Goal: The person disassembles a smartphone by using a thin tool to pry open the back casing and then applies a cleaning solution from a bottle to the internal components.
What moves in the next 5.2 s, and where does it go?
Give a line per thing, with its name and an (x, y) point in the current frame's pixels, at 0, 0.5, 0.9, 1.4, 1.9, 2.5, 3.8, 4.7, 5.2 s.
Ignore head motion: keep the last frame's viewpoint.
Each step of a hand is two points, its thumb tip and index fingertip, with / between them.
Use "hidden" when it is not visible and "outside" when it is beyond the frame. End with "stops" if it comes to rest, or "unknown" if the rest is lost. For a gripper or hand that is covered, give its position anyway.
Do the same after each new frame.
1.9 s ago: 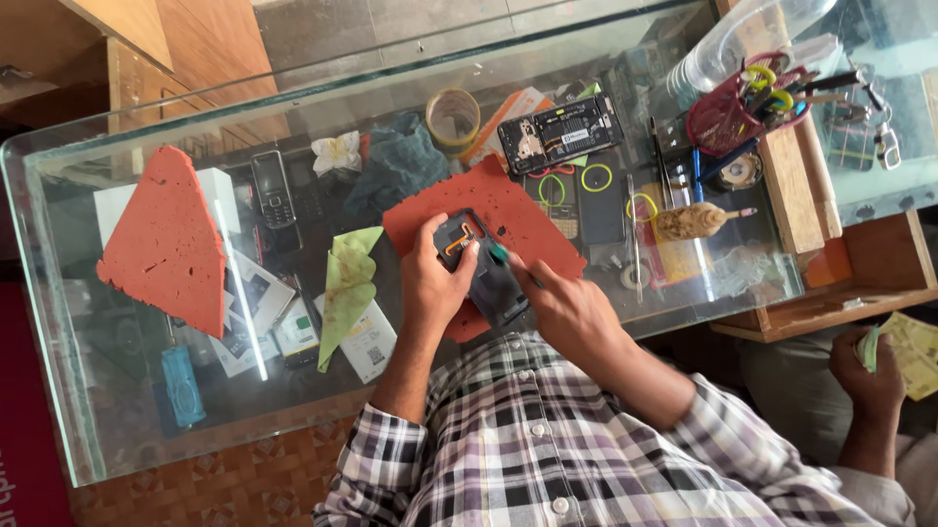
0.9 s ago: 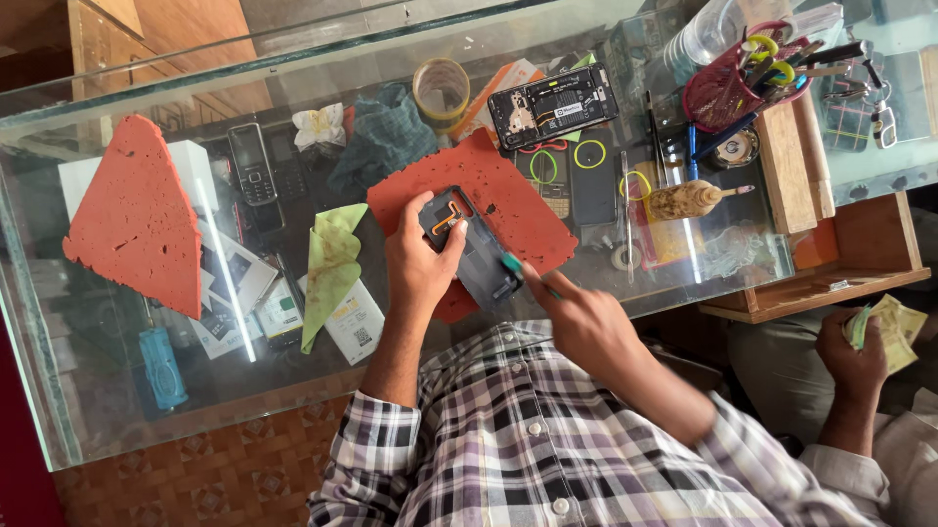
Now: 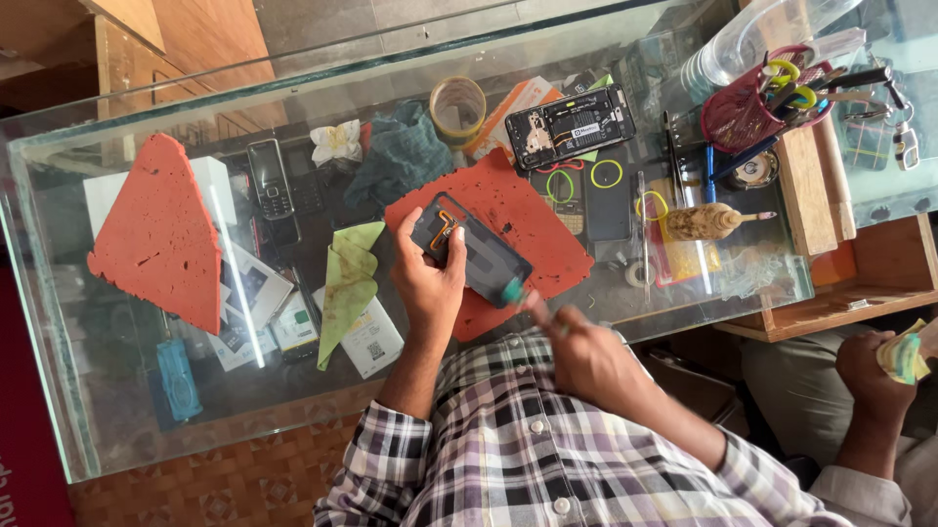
dark phone back cover: (475, 252) (483, 276) (477, 265) (485, 272) (489, 272) (486, 264) (462, 255) (477, 278) (486, 298)
green toothbrush: (525, 300) (521, 292) (476, 229) (491, 221) (506, 247) (530, 276) (551, 256) (538, 260) (553, 270)
left hand: (460, 230)/(422, 210) (482, 249)/(450, 212) (492, 259)/(457, 226) (495, 259)/(461, 225) (492, 260)/(459, 222) (484, 254)/(452, 219) (451, 267)/(419, 246) (454, 270)/(443, 252) (466, 281)/(457, 254)
right hand: (564, 347)/(528, 296) (567, 338)/(532, 297) (513, 274)/(475, 225) (525, 259)/(498, 211) (546, 292)/(514, 238) (570, 323)/(534, 266) (578, 299)/(556, 248) (572, 309)/(550, 253) (547, 287)/(548, 277)

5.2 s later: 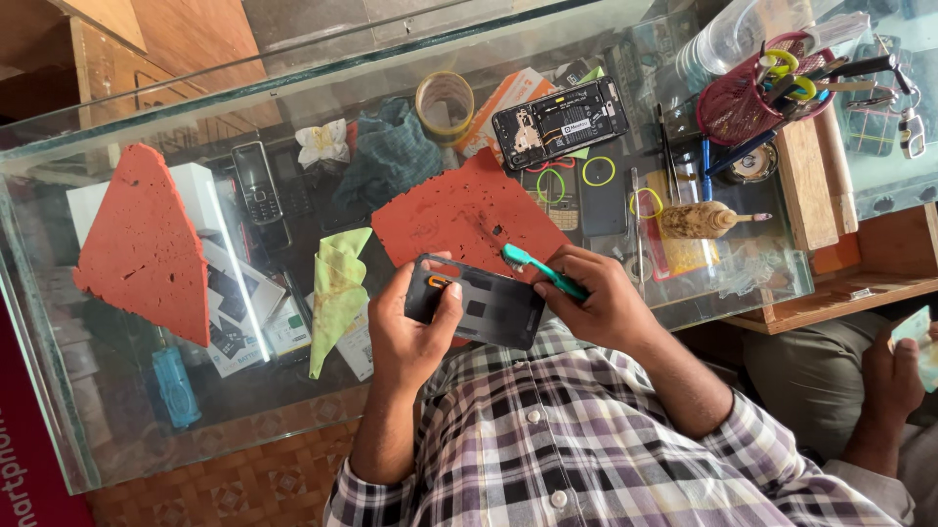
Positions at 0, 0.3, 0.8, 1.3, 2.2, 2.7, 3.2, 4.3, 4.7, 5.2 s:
dark phone back cover: (476, 303) (476, 306) (473, 306) (476, 304) (436, 238) (463, 266) (464, 257) (457, 250) (457, 303) (476, 337)
green toothbrush: (545, 272) (518, 297) (536, 290) (559, 267) (586, 213) (503, 233) (520, 304) (609, 228) (598, 235) (598, 235)
left hand: (455, 286)/(447, 259) (462, 282)/(456, 254) (459, 281)/(456, 251) (464, 278)/(462, 254) (435, 280)/(399, 254) (470, 282)/(449, 275) (472, 272)/(450, 269) (475, 275)/(460, 258) (505, 311)/(494, 295) (535, 334)/(519, 323)
right hand: (540, 290)/(540, 280) (540, 310)/(544, 295) (532, 308)/(538, 303) (550, 295)/(544, 303) (578, 250)/(573, 216) (526, 273)/(510, 220) (565, 352)/(528, 296) (605, 275)/(616, 230) (573, 295)/(562, 288) (574, 294)/(575, 292)

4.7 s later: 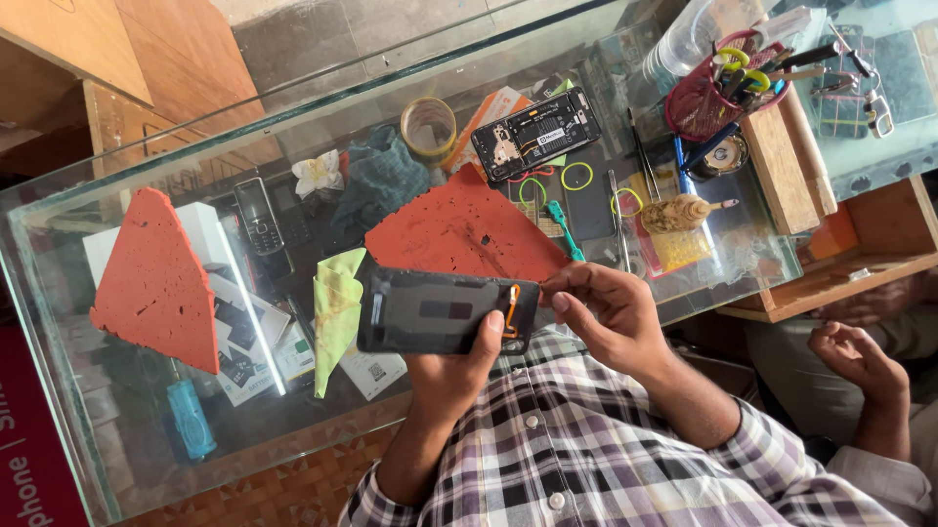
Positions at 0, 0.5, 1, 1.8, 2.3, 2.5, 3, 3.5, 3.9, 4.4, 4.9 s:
dark phone back cover: (447, 313) (467, 345) (470, 345) (468, 346) (488, 356) (486, 353) (481, 351) (473, 330) (493, 331) (492, 299) (566, 292)
left hand: (493, 317)/(482, 303) (524, 338)/(507, 327) (527, 337)/(518, 333) (527, 338)/(516, 330) (541, 346)/(525, 338) (540, 349)/(527, 336) (533, 344)/(519, 332) (525, 333)/(504, 318) (537, 342)/(528, 321) (523, 338)/(508, 326) (527, 320)/(525, 290)
right hand: (559, 297)/(548, 292) (561, 297)/(561, 295) (560, 288)/(561, 290) (566, 299)/(558, 299) (566, 307)/(564, 305) (565, 306)/(562, 304) (561, 302)/(563, 299) (574, 292)/(580, 290) (547, 307)/(552, 296) (584, 264)/(573, 284) (601, 273)/(600, 262)

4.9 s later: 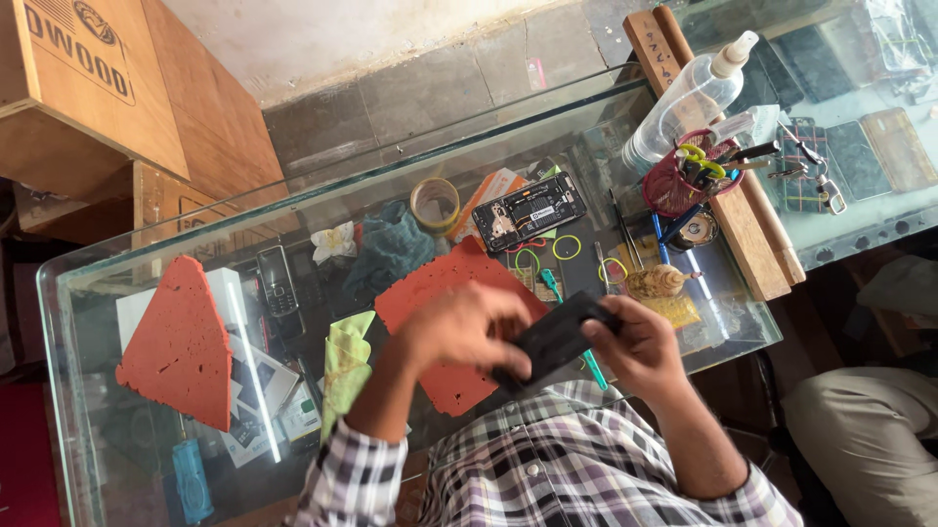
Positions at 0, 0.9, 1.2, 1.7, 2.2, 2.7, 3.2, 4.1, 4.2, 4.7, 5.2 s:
dark phone back cover: (555, 343) (621, 346) (631, 349) (584, 324) (565, 272) (548, 259) (546, 268) stops
opened smartphone with exposed internals: (529, 212) (539, 195) (492, 234) (475, 338) (484, 333) (481, 333) (477, 336) (482, 344) (477, 345) (470, 346) (470, 346)
black and white glue tube: hidden hidden hidden hidden hidden hidden hidden (864, 139) (732, 247) (407, 390) (368, 376)
left hand: (517, 369)/(516, 341) (520, 245)/(502, 180) (479, 287)/(461, 219) (458, 385)/(453, 312) (475, 377)/(461, 321) (479, 367)/(456, 321) (478, 369)/(453, 326) (478, 377)/(449, 331) (488, 400)/(446, 335) (419, 398)/(413, 373) (379, 377)/(369, 357)
right hand: (588, 325)/(586, 315) (670, 336)/(666, 340) (686, 341)/(680, 332) (613, 343)/(622, 306) (566, 307)/(588, 283) (539, 315)/(556, 272) (725, 125)/(733, 91) (846, 158)/(864, 134) (730, 247)/(748, 215) (452, 450)/(446, 415) (516, 500)/(520, 465)

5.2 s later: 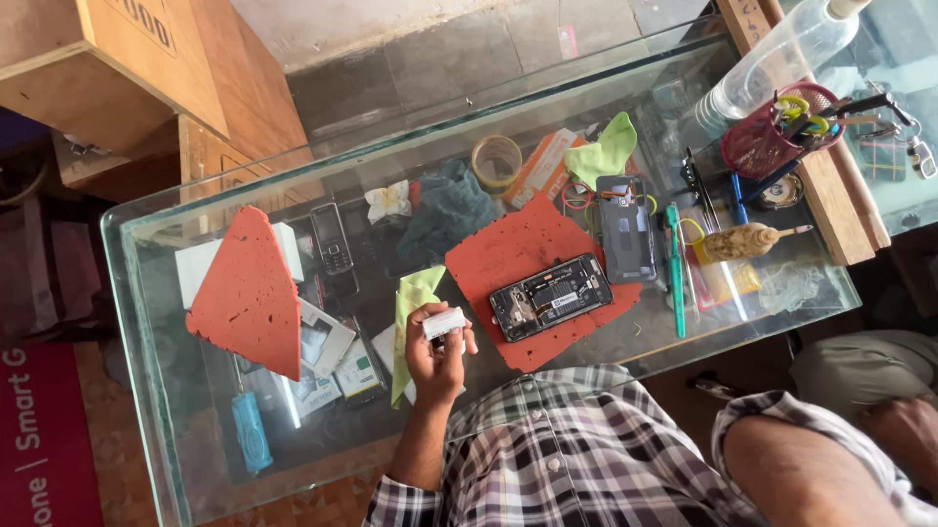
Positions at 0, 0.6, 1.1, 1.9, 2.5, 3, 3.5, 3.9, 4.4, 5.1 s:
opened smartphone with exposed internals: (550, 297) (550, 297) (553, 280) (544, 279) (549, 292) (565, 289) (575, 287) (538, 279) stops
black and white glue tube: (446, 326) (504, 299) (517, 296) (515, 215) (418, 279) (396, 267) (414, 273) (424, 273) (433, 278) (569, 317)
left hand: (457, 328)/(446, 308) (523, 312)/(501, 275) (548, 323)/(510, 270) (538, 223)/(514, 192) (436, 270)/(419, 255) (409, 263)/(390, 244) (430, 269)/(411, 251) (442, 274)/(425, 257) (437, 277)/(432, 257) (560, 311)/(581, 325)
right hand: (622, 439)/(625, 406) (659, 404)/(651, 371) (627, 380)/(615, 348) (634, 269)/(623, 249) (590, 305)/(578, 232) (605, 315)/(615, 223) (618, 309)/(630, 219) (584, 294)/(590, 225) (625, 282)/(610, 251) (588, 303)/(584, 284)

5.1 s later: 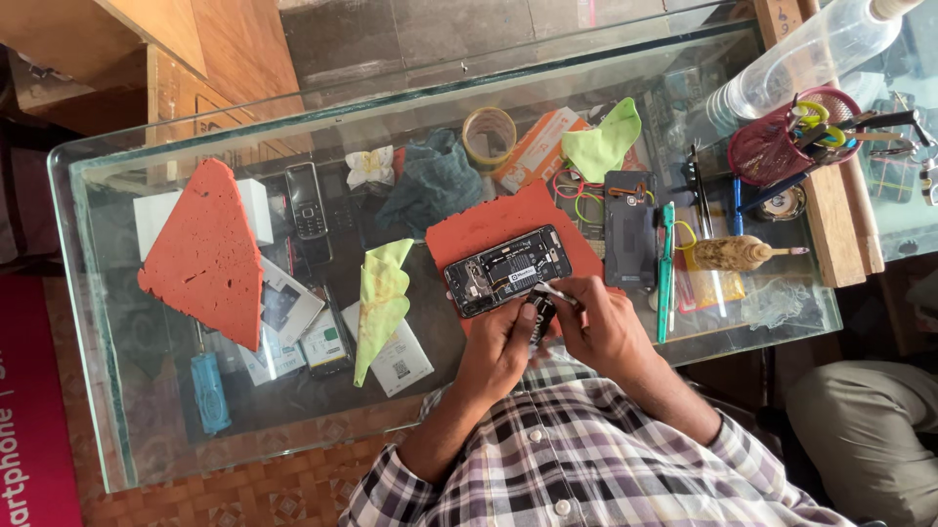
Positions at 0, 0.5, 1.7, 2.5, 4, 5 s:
black and white glue tube: (538, 313) (536, 321) (532, 307) (553, 306) (480, 288) (483, 297)
left hand: (528, 306)/(549, 322) (529, 298)/(526, 316) (541, 313)/(540, 295) (518, 308)/(518, 313) (426, 297)/(450, 293) (431, 295)/(452, 295)
right hand: (559, 300)/(558, 281) (545, 312)/(544, 291) (556, 301)/(556, 289) (561, 324)/(536, 285) (497, 295)/(484, 270) (507, 306)/(483, 284)

